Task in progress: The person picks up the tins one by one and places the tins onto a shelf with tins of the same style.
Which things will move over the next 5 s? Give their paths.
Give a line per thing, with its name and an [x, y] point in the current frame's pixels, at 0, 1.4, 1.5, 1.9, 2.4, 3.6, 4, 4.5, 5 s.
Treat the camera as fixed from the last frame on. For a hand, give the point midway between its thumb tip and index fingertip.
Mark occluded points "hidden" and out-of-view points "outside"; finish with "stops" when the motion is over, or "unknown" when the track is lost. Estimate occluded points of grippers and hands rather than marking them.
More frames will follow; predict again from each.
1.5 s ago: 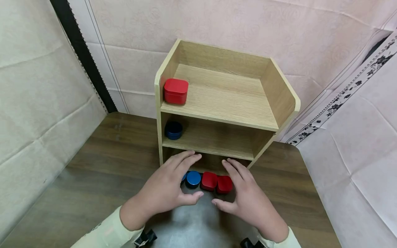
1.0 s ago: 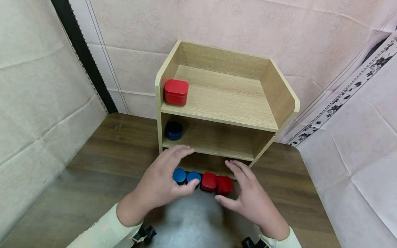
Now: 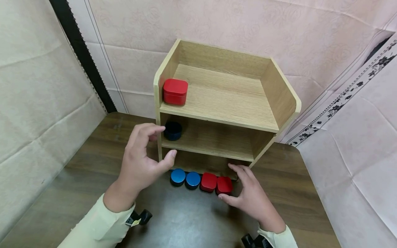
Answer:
red square tin: [224, 185] [224, 185] [224, 185] [224, 185] [225, 186] [224, 183] [219, 181] [214, 176] [211, 167]
left hand: [167, 140] [157, 120] stops
right hand: [222, 179] [222, 184] [222, 185] [222, 185] [223, 186] [221, 184] [217, 182] [213, 177] [210, 169]

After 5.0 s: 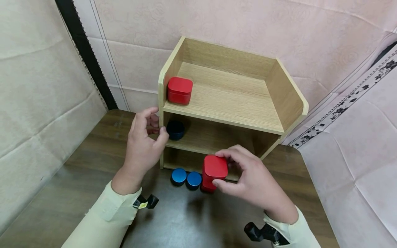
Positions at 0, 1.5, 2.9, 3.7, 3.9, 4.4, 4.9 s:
red square tin: [215, 169] [216, 110] [207, 96] stops
right hand: [213, 170] [214, 110] [206, 95] [226, 102] [231, 112] [225, 146] [219, 164]

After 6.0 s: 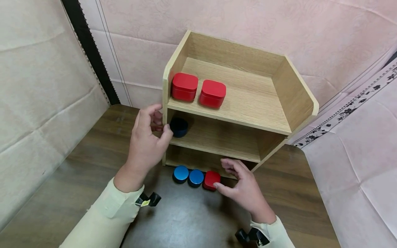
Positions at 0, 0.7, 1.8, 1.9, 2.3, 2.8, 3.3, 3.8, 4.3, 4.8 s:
red square tin: [212, 180] [212, 180] [212, 180] [211, 180] [212, 181] [213, 181] [214, 179] [215, 179] [221, 176] [232, 163]
right hand: [216, 173] [214, 175] [210, 182] [210, 181] [210, 182] [211, 182] [213, 180] [212, 181] [219, 176] [230, 164]

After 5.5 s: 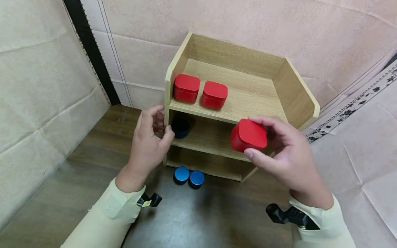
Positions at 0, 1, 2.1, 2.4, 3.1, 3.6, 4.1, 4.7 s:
red square tin: [249, 136] [247, 102] [243, 101] stops
right hand: [247, 137] [244, 98] [240, 99] [246, 93] [259, 113] [246, 143] [224, 161] [211, 172]

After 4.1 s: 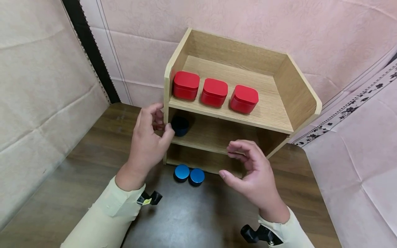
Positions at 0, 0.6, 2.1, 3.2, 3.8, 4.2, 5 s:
right hand: [224, 160] [211, 170] [201, 172] [196, 178] stops

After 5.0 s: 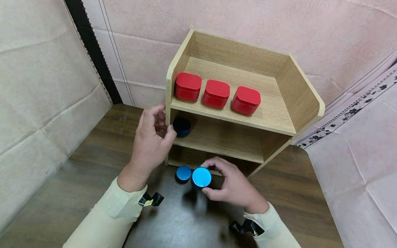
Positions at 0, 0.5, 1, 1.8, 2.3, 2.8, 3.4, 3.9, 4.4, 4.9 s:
blue round tin: [201, 179] [206, 163] [209, 144] [204, 132] stops
right hand: [200, 180] [206, 164] [210, 144] [205, 132] [204, 132] [204, 130] [212, 130] [213, 140] [208, 155] [201, 165]

